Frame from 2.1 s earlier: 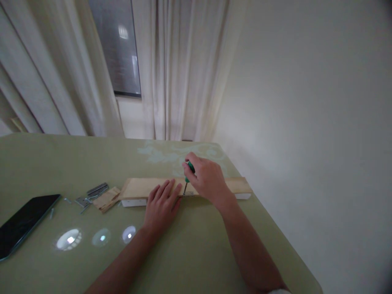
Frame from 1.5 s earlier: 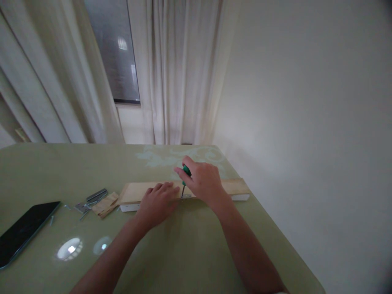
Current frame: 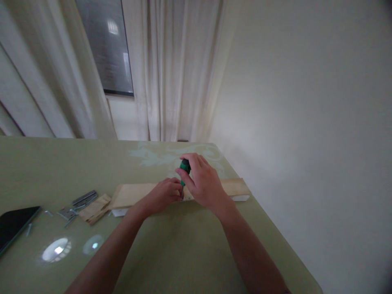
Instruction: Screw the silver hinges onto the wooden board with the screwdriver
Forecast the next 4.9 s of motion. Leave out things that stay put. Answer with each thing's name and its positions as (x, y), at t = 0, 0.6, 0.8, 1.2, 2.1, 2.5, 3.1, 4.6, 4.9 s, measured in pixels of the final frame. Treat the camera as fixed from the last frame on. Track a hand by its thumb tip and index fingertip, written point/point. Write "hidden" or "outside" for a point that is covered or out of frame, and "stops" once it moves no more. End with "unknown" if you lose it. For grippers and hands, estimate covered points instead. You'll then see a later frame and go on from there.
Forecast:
left hand: (180, 195)/(184, 198) (195, 182)/(191, 182) (191, 183)/(192, 181) (190, 185)/(190, 180) (188, 189)/(185, 189) (186, 191)/(183, 193) (188, 192)/(183, 191) (186, 190)/(185, 191) (185, 190)/(190, 193)

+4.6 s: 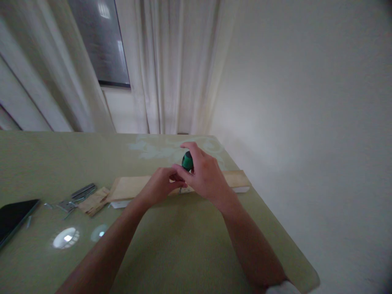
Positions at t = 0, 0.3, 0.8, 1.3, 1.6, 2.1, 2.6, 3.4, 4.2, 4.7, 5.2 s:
green-handled screwdriver: (186, 168) (186, 168) (187, 169) (187, 168) (188, 168) (186, 174) (194, 165) stops
left hand: (185, 182)/(184, 183) (184, 183)/(189, 186) (185, 183)/(186, 186) (184, 180)/(185, 185) (186, 183)/(189, 183) (186, 186)/(188, 187) (179, 189)/(184, 192) (180, 187)/(180, 189) (179, 188)/(180, 192) (182, 187)/(180, 187) (178, 188)/(178, 189)
right hand: (176, 165)/(180, 148) (177, 164)/(181, 147) (177, 163)/(182, 145) (177, 163)/(181, 145) (179, 161)/(183, 144) (184, 158)/(181, 147) (184, 154)/(191, 151) (181, 159)/(189, 156) stops

